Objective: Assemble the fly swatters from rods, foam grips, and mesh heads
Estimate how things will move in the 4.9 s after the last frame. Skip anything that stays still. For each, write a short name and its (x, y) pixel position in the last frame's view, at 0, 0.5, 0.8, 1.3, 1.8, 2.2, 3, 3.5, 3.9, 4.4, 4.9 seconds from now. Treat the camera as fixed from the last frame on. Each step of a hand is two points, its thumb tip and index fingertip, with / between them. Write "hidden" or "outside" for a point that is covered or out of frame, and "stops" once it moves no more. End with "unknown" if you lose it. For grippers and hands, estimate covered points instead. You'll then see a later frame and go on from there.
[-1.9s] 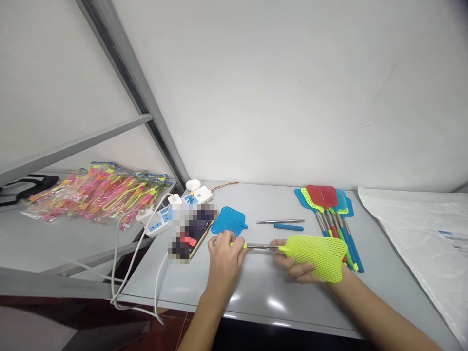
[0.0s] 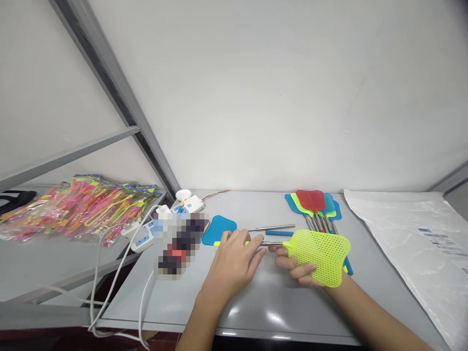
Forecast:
lime green mesh swatter head: (320, 255) (324, 229) (305, 228) (302, 208) (307, 204) (308, 205) (309, 205) (311, 205) (306, 207) stops
telescopic rod with lime green grip: (252, 244) (260, 212) (264, 218) (266, 243) (278, 255) (275, 259) (272, 254) (268, 251) (266, 252) stops
left hand: (262, 249)/(263, 244) (280, 212)/(283, 217) (284, 222)/(272, 226) (281, 219)/(282, 228) (289, 227)/(292, 244) (291, 230)/(294, 250) (288, 227)/(293, 240) (285, 225)/(294, 235) (285, 226)/(296, 235) (286, 227)/(297, 234) (286, 228)/(291, 242)
right hand: (289, 246)/(282, 251) (285, 220)/(286, 228) (278, 232)/(281, 244) (295, 209)/(297, 213) (301, 206)/(303, 210) (300, 209)/(301, 212) (302, 208)/(306, 212) (303, 209)/(307, 212) (301, 210)/(304, 213) (301, 209)/(306, 215) (299, 211)/(302, 216)

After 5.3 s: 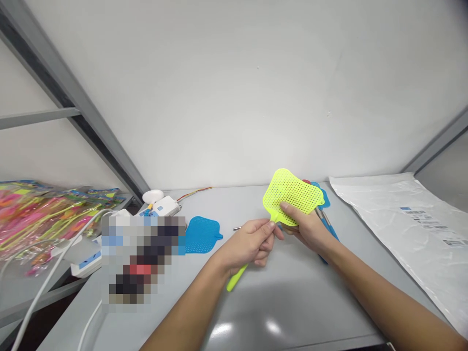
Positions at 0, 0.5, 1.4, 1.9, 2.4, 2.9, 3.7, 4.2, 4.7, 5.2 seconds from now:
lime green mesh swatter head: (291, 196) (303, 186) (296, 187) (295, 188) (328, 160) (386, 137) (420, 91) outside outside outside
telescopic rod with lime green grip: (250, 258) (261, 244) (258, 244) (260, 249) (269, 238) (289, 228) (302, 207) (330, 207) (314, 193) (328, 188)
left hand: (275, 221)/(281, 239) (274, 222)/(275, 241) (271, 219)/(279, 234) (274, 218)/(274, 233) (278, 224)/(281, 241) (282, 230)/(278, 249) (284, 225)/(279, 245) (288, 240)/(276, 258) (270, 226)/(268, 249) (268, 226)/(260, 246)
right hand: (282, 204)/(287, 213) (294, 191)/(301, 198) (279, 203)/(273, 213) (276, 210)/(276, 221) (296, 189)/(289, 194) (331, 168)/(325, 182) (320, 179)/(313, 192) (385, 160)/(375, 173) (308, 192)/(297, 207) (334, 175)/(325, 186)

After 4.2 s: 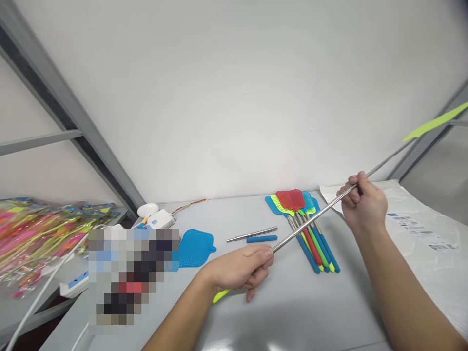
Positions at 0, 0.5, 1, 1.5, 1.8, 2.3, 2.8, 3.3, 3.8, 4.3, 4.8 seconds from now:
lime green mesh swatter head: (439, 122) (432, 97) (458, 106) outside (467, 113) hidden hidden hidden (432, 144) (439, 119) (418, 143)
telescopic rod with lime green grip: (314, 217) (299, 205) (311, 200) (326, 197) (330, 195) (343, 205) (334, 206) (347, 198) (337, 199) (334, 192) (326, 203)
left hand: (275, 251)/(265, 270) (259, 237)/(258, 261) (257, 237)/(250, 258) (261, 239)/(251, 261) (260, 239)/(260, 259) (245, 215)/(264, 242) (232, 210)/(260, 229) (260, 243)/(255, 255) (259, 246)/(249, 260) (267, 251)/(251, 263) (261, 249)/(242, 265)
right hand: (361, 172)/(354, 184) (293, 203)/(284, 217) (317, 187)/(310, 198) (294, 199)/(290, 219) (299, 197)/(296, 214) (309, 203)/(304, 224) (300, 205)/(287, 220) (319, 195)/(313, 214) (312, 196)/(310, 216) (305, 197)/(288, 201) (286, 211)/(264, 219)

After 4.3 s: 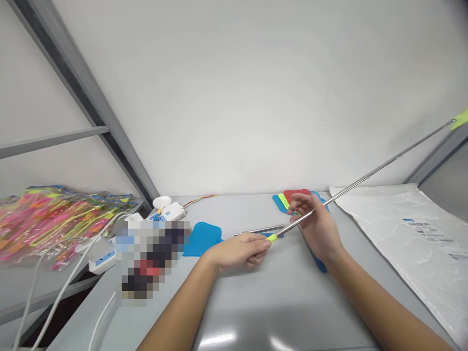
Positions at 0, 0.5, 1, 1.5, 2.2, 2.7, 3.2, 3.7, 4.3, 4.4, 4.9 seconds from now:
lime green mesh swatter head: (461, 118) (437, 142) (432, 152) (425, 162) (347, 194) (317, 206) (318, 209) (287, 179) (275, 183) (280, 182) (310, 187)
telescopic rod with lime green grip: (344, 191) (335, 202) (320, 209) (308, 218) (267, 229) (262, 236) (267, 240) (266, 227) (289, 245) (299, 244) (326, 230)
left hand: (274, 245)/(258, 255) (268, 242)/(249, 256) (263, 242)/(244, 252) (265, 241)/(245, 253) (258, 237)/(240, 249) (267, 238)/(247, 252) (272, 240)/(253, 256) (267, 221)/(272, 238) (294, 240)/(302, 247) (296, 242)/(304, 254) (286, 244)/(287, 255)
right hand: (314, 195)/(296, 199) (294, 207)/(272, 214) (326, 193)/(307, 193) (284, 214)/(261, 216) (313, 196)/(286, 199) (293, 210)/(266, 206) (297, 211)/(271, 205) (265, 229)/(259, 219) (285, 231)/(288, 239) (296, 225)/(299, 234) (321, 216)/(327, 222)

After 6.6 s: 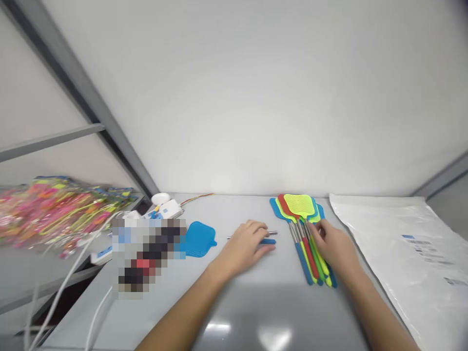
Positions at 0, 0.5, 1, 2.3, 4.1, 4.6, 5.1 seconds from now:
bare metal telescopic rod: (254, 234) (246, 239) (238, 235) (225, 212) (208, 233) (207, 236) (210, 237)
blue foam grip: (266, 241) (248, 244) (243, 241) (232, 247) (233, 250) stops
left hand: (274, 248)/(273, 240) (248, 258)/(246, 251) (238, 255)/(236, 257) (237, 251)/(236, 257) (237, 250)/(237, 257) unknown
right hand: (310, 225)/(317, 235) (252, 243)/(252, 241) (241, 243)/(248, 247) (219, 201)/(220, 225) (208, 212)/(213, 232) (208, 217)/(212, 236) (209, 218)/(213, 236)

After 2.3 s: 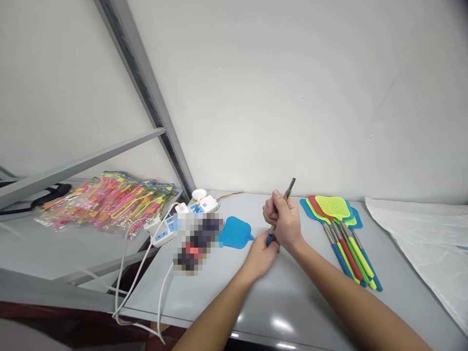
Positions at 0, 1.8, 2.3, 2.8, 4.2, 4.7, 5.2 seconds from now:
bare metal telescopic rod: (284, 202) (262, 220) (260, 223) (262, 224) (287, 214) (248, 241) (223, 248)
blue foam grip: (270, 239) (267, 241) (266, 242) (266, 243) (278, 242) (244, 284) (222, 287)
right hand: (275, 192)/(274, 214) (260, 202)/(264, 221) (259, 208)/(262, 225) (259, 208)/(262, 225) (287, 182)/(288, 195) (246, 208)/(242, 223) (237, 246)/(244, 228)

